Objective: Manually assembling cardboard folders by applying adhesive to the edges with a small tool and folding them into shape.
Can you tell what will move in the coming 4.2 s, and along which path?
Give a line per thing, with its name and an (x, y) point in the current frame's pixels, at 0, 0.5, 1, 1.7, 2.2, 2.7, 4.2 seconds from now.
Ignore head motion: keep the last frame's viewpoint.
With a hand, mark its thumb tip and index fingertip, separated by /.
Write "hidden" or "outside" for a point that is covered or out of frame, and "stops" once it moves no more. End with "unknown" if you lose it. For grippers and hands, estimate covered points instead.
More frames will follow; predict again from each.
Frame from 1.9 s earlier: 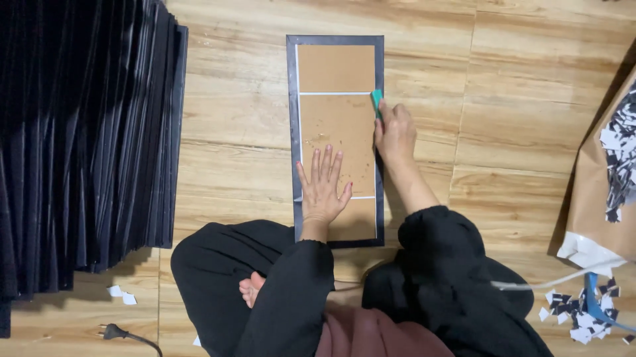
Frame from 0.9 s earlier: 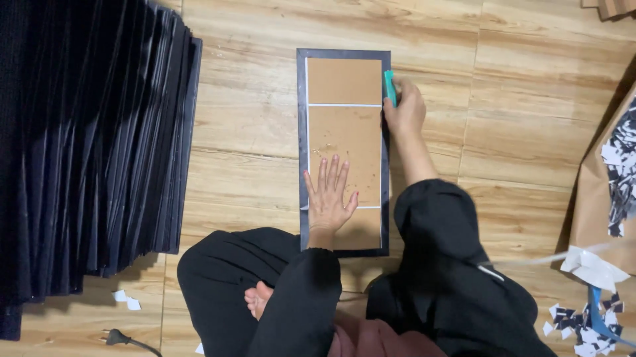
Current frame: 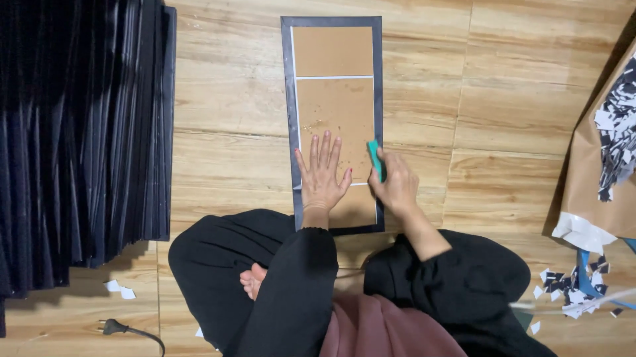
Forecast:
small green tool: (376, 159) (389, 120) (377, 192) (401, 66) (376, 94) (391, 86) (379, 223)
right hand: (372, 172)/(377, 152) (386, 136)/(400, 110) (380, 206)/(380, 184) (394, 87)/(407, 53) (375, 114)/(376, 90) (396, 95)/(408, 80) (390, 236)/(382, 216)

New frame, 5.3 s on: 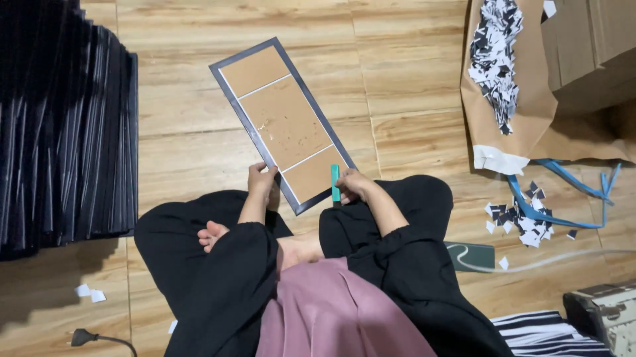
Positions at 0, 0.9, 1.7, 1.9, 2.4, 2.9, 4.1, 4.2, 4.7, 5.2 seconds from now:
black-covered cardboard folder: (284, 124) (292, 84) (270, 142) (270, 145) (256, 143) (232, 145) stops
small green tool: (336, 183) (359, 133) (360, 140) (374, 140) (367, 140) (359, 142) (317, 106) (318, 110) (321, 113) (316, 141)
left hand: (274, 167)/(264, 165) (272, 109)/(262, 86) (267, 189)/(251, 169) (275, 188)/(261, 162) (278, 181)/(266, 164) (260, 172)/(240, 162) (306, 168)/(290, 141) stops
right hand: (336, 183)/(339, 182) (358, 134)/(367, 132) (361, 142)/(368, 137) (376, 144)/(378, 140) (367, 144)/(371, 137) (358, 145)/(365, 135) (320, 117)/(317, 103) (321, 121)/(319, 108) (321, 124)/(321, 111) (321, 153)/(317, 138)

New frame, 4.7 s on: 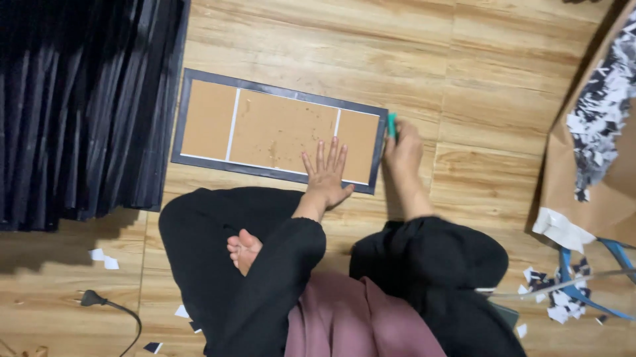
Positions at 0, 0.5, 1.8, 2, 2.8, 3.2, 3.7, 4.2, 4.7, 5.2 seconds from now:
black-covered cardboard folder: (281, 131) (281, 130) (284, 129) (284, 130) (283, 130) (281, 129) (294, 132) (343, 97) (346, 100) (345, 109)
small green tool: (392, 126) (374, 156) (382, 106) (384, 122) (372, 195) (385, 108) (386, 109) (373, 181) (368, 192) (364, 193)
left hand: (352, 185)/(344, 146) (351, 183)/(344, 145) (352, 188)/(343, 144) (352, 187)/(344, 144) (354, 189)/(344, 145) (352, 190)/(344, 147) (360, 192)/(351, 147) (356, 181)/(357, 146) (349, 175)/(351, 150) (348, 174)/(350, 146)
right hand: (387, 138)/(393, 124) (374, 170)/(377, 153) (380, 121)/(381, 100) (382, 136)/(385, 114) (370, 202)/(378, 182) (385, 126)/(387, 101) (392, 119)/(392, 105) (376, 192)/(382, 174) (373, 203)/(373, 191) (370, 204)/(370, 194)

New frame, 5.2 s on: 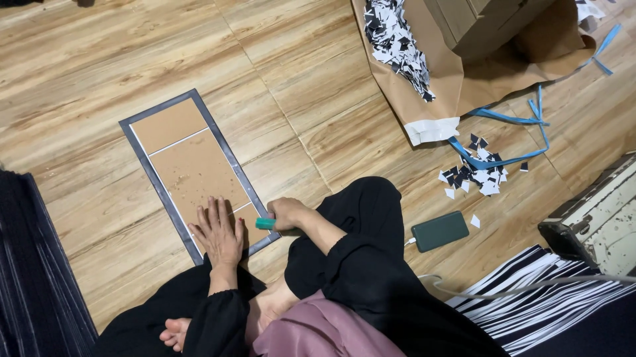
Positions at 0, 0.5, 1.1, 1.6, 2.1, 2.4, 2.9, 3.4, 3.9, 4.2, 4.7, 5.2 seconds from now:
small green tool: (267, 224) (267, 181) (278, 174) (258, 180) (218, 145) (225, 172) (226, 168) (226, 139) (219, 146) (217, 136) (211, 132) (213, 121)
left hand: (240, 220)/(223, 199) (258, 202)/(251, 177) (257, 201)/(251, 175) (253, 198)/(248, 176) (250, 199)/(242, 177) (257, 200)/(251, 190) (253, 203)/(247, 185) (250, 202)/(243, 184) stops
right hand: (278, 229)/(274, 220) (268, 181)/(268, 169) (278, 165)/(275, 163) (256, 185)/(260, 173) (227, 153)/(220, 142) (232, 176)/(226, 166) (232, 170)/(230, 163) (231, 151)/(229, 142) (225, 153)/(224, 146) (222, 145)/(224, 140) (216, 142)/(216, 134) (216, 130)/(216, 121)

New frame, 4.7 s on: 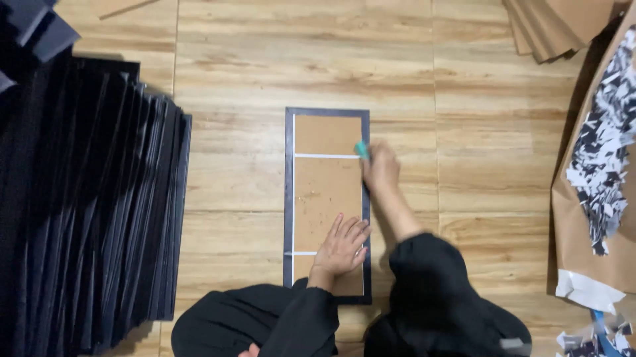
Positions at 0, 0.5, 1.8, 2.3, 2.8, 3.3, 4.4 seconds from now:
black-covered cardboard folder: (327, 204) (326, 205) (328, 206) (328, 204) (326, 196) (297, 209) (294, 217)
small green tool: (363, 151) (369, 138) (350, 120) (362, 127) (414, 186) (466, 223) (452, 243)
left hand: (366, 247)/(372, 226) (365, 248)/(370, 227) (368, 248)/(372, 226) (371, 253)/(375, 227) (340, 263)/(348, 239) (280, 247)/(282, 231) (258, 215)/(240, 175)
right hand: (362, 162)/(366, 154) (367, 149)/(373, 140) (358, 121)/(356, 110) (359, 131)/(354, 120) (405, 184)/(404, 168) (440, 224)/(458, 212) (373, 261)/(382, 243)

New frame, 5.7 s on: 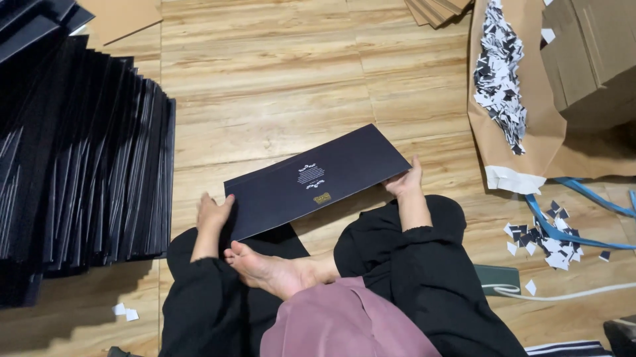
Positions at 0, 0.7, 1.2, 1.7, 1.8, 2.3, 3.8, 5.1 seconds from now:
black-covered cardboard folder: (313, 179) (289, 147) (291, 166) (294, 171) (292, 163) (287, 166) (273, 154) (290, 163)
left hand: (236, 196)/(213, 197) (191, 172)/(177, 152) (211, 203)/(206, 198) (214, 203)/(207, 201) (212, 200)/(208, 199) (211, 205)/(204, 201) (204, 200)/(193, 191) (217, 211)/(213, 210)
right hand: (417, 154)/(393, 155) (383, 156)/(387, 148) (371, 162)/(375, 155) (370, 166)/(375, 162) (371, 164)/(376, 160) (367, 169)/(374, 165) (361, 157)/(365, 147) (364, 174)/(372, 169)

